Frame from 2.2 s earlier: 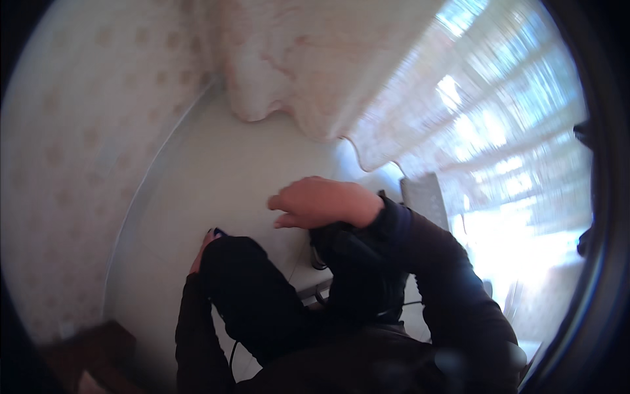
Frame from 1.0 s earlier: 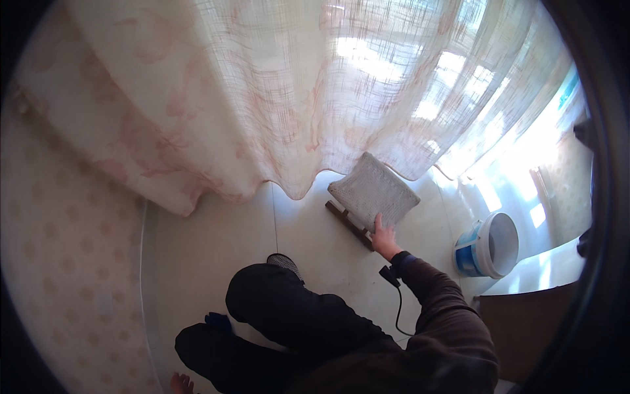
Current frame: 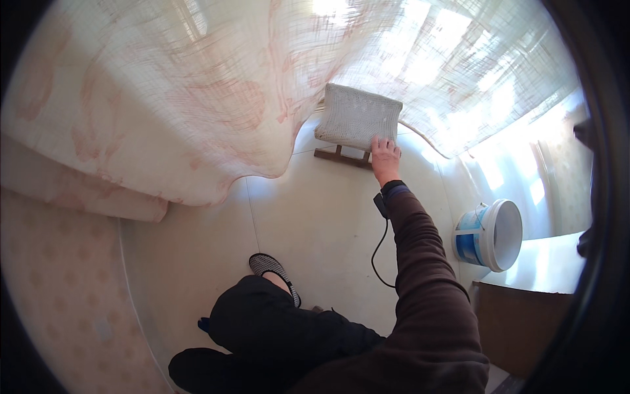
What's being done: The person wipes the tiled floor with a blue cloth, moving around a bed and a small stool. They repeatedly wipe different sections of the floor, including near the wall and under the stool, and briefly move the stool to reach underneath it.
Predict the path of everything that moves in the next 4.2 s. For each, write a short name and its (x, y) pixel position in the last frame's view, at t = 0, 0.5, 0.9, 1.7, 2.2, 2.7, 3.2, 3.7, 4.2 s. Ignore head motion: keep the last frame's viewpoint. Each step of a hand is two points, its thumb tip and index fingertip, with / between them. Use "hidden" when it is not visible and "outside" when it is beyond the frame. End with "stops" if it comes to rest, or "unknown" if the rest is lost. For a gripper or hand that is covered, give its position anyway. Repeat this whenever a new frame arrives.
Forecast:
wooden folding stool with grey seat: (357, 123) (406, 188) (417, 142) (419, 119) stops
blue cloth: (204, 324) (204, 324) (204, 324) (204, 324) (204, 324) (204, 324) (210, 322) (236, 237) (196, 272)
left hand: (174, 393)/(177, 393) (189, 389)/(194, 388) (183, 383)/(185, 382) outside/(177, 387) outside outside outside outside outside
right hand: (378, 149)/(378, 138) (398, 231)/(409, 213) (421, 180)/(426, 161) (352, 237)/(355, 227) (322, 218)/(320, 205) (246, 267)/(238, 263) (242, 324)/(230, 328) (262, 237)/(254, 236) (221, 270)/(215, 270)

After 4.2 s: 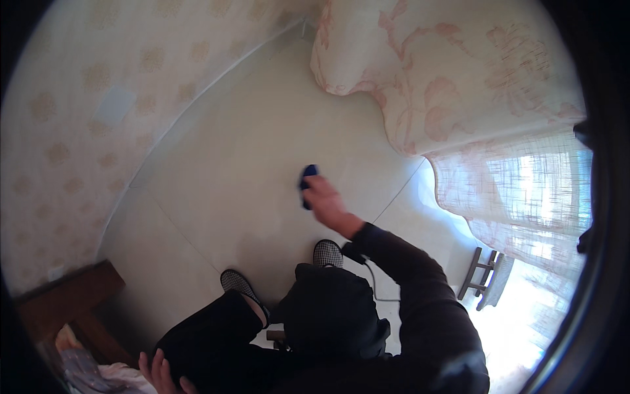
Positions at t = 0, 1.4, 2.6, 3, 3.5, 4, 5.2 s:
blue cloth: (309, 184) (322, 122) (384, 221) (435, 261) (369, 238) (420, 288) (398, 268)
left hand: (182, 379)/(163, 360) (186, 365)/(170, 344) (177, 362)/(158, 341) (182, 363)/(164, 341) (180, 361)/(164, 341) (185, 351)/(171, 335) (303, 358)/(304, 331)
right hand: (314, 204)/(310, 197) (315, 144)/(315, 126) (372, 241)/(375, 224) (426, 266)/(432, 254) (361, 257)/(363, 243) (420, 287)/(420, 286) (398, 269)/(405, 263)

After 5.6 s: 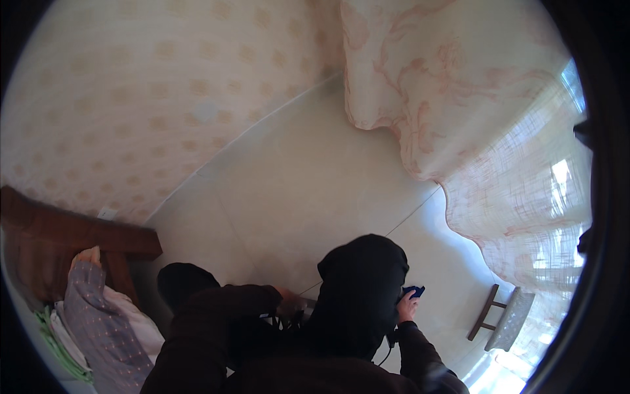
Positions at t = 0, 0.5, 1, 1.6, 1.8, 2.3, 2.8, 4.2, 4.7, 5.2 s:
blue cloth: (412, 293) (418, 300) (422, 295) (427, 289) (425, 284) (429, 275) (420, 268) (177, 325) (239, 354) (262, 365)
wooden folding stool with dark strap seat: (293, 316) (302, 337) (323, 361) (301, 368) stops
left hand: (302, 318)/(302, 313) (313, 346)/(313, 349) (330, 371)/(333, 369) (293, 322)/(291, 304) (286, 325)/(282, 306) (272, 339)/(267, 319) (273, 345)/(268, 326) (177, 331)/(162, 315) (239, 353)/(233, 353) (260, 357)/(260, 368)
right hand: (403, 303)/(416, 291) (411, 310)/(419, 299) (413, 300)/(421, 291) (430, 289)/(429, 289) (429, 289)/(429, 290) (439, 279)/(438, 277) (426, 277)/(427, 273) (211, 343)/(202, 329) (257, 248)/(255, 241) (280, 237)/(280, 233)

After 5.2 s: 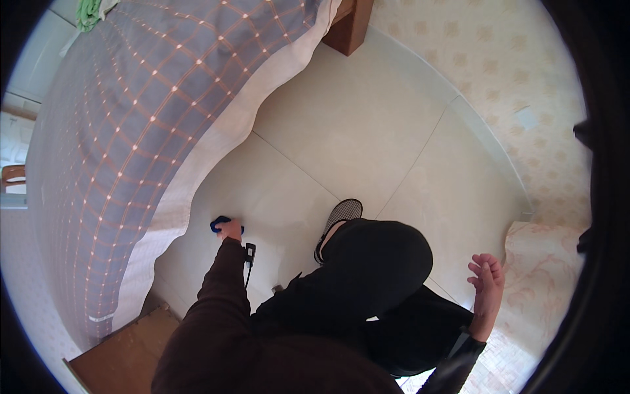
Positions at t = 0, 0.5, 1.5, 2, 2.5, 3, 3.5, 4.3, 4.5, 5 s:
blue cloth: (222, 225) (320, 145) (199, 247) (287, 130) (248, 226) (324, 193) (211, 186) (359, 146) (316, 120) (187, 215)
left hand: (232, 219)/(216, 223) (322, 154)/(321, 146) (203, 242)/(197, 239) (286, 143)/(284, 129) (240, 230)/(250, 225) (314, 204)/(327, 194) (216, 194)/(211, 183) (353, 153)/(365, 145) (313, 129)/(318, 121) (192, 214)/(184, 211)
right hand: (486, 261)/(483, 256) (463, 261)/(460, 256) (448, 268)/(447, 260) (445, 271)/(445, 261) (442, 276)/(443, 264) (444, 274)/(444, 264) (442, 272)/(442, 262) (442, 269)/(444, 259) (442, 268)/(443, 259) (436, 265)/(437, 256)

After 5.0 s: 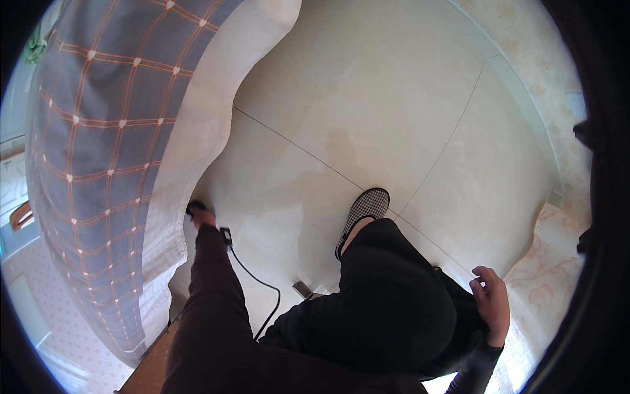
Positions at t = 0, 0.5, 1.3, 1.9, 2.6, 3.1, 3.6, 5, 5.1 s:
blue cloth: (196, 209) (244, 170) (416, 157) (398, 119) (420, 115) (410, 233) (335, 156) (337, 108) (347, 112)
left hand: (201, 207)/(192, 204) (251, 179)/(238, 165) (407, 162)/(419, 155) (392, 132)/(398, 117) (419, 129)/(424, 112) (405, 228)/(414, 234) (334, 161)/(342, 139) (340, 113)/(361, 89) (348, 116)/(370, 92)
right hand: (474, 285)/(477, 274) (473, 294)/(478, 281) (469, 306)/(477, 289) (470, 315)/(480, 299) (469, 324)/(482, 307) (468, 323)/(481, 307) (471, 321)/(483, 304) (398, 366)/(396, 372) (393, 367)/(390, 372)

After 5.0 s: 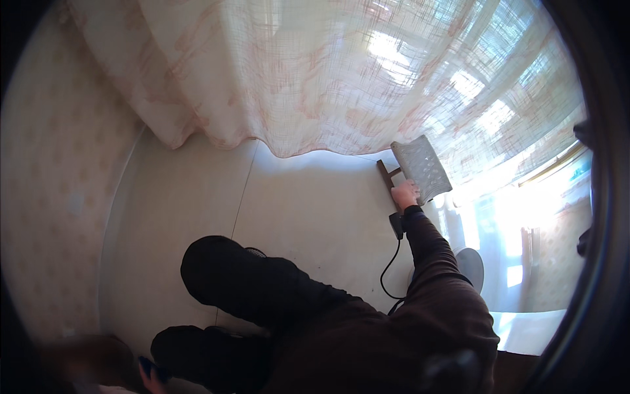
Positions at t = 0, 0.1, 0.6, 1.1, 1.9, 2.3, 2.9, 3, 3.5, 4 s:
wooden folding stool with grey seat: (417, 171) (418, 170) (418, 171) (408, 182) (352, 134) (351, 123) stops
blue cloth: (151, 369) (147, 368) (148, 381) hidden hidden hidden (121, 327) (120, 311) (113, 276) (114, 257)
white and blue plastic bucket: (469, 270) (469, 270) (469, 270) (469, 270) (469, 270) (469, 270) (469, 270) (469, 270) (451, 272) (460, 270)
left hand: (151, 369)/(139, 359) (148, 369)/(136, 359) (151, 383)/(140, 377) (151, 367)/(141, 360) (158, 371)/(149, 366) (155, 379)/(145, 374) (121, 326)/(117, 323) (117, 309)/(115, 306) (113, 275)/(108, 262) (114, 265)/(114, 255)
right hand: (395, 191)/(408, 183) (403, 192)/(415, 186) (411, 199)/(420, 192) (399, 217)/(406, 205) (365, 168)/(363, 158) (374, 145)/(376, 137) (367, 256)/(367, 243) (363, 289)/(363, 280) (435, 282)/(424, 285) (441, 278)/(435, 275)

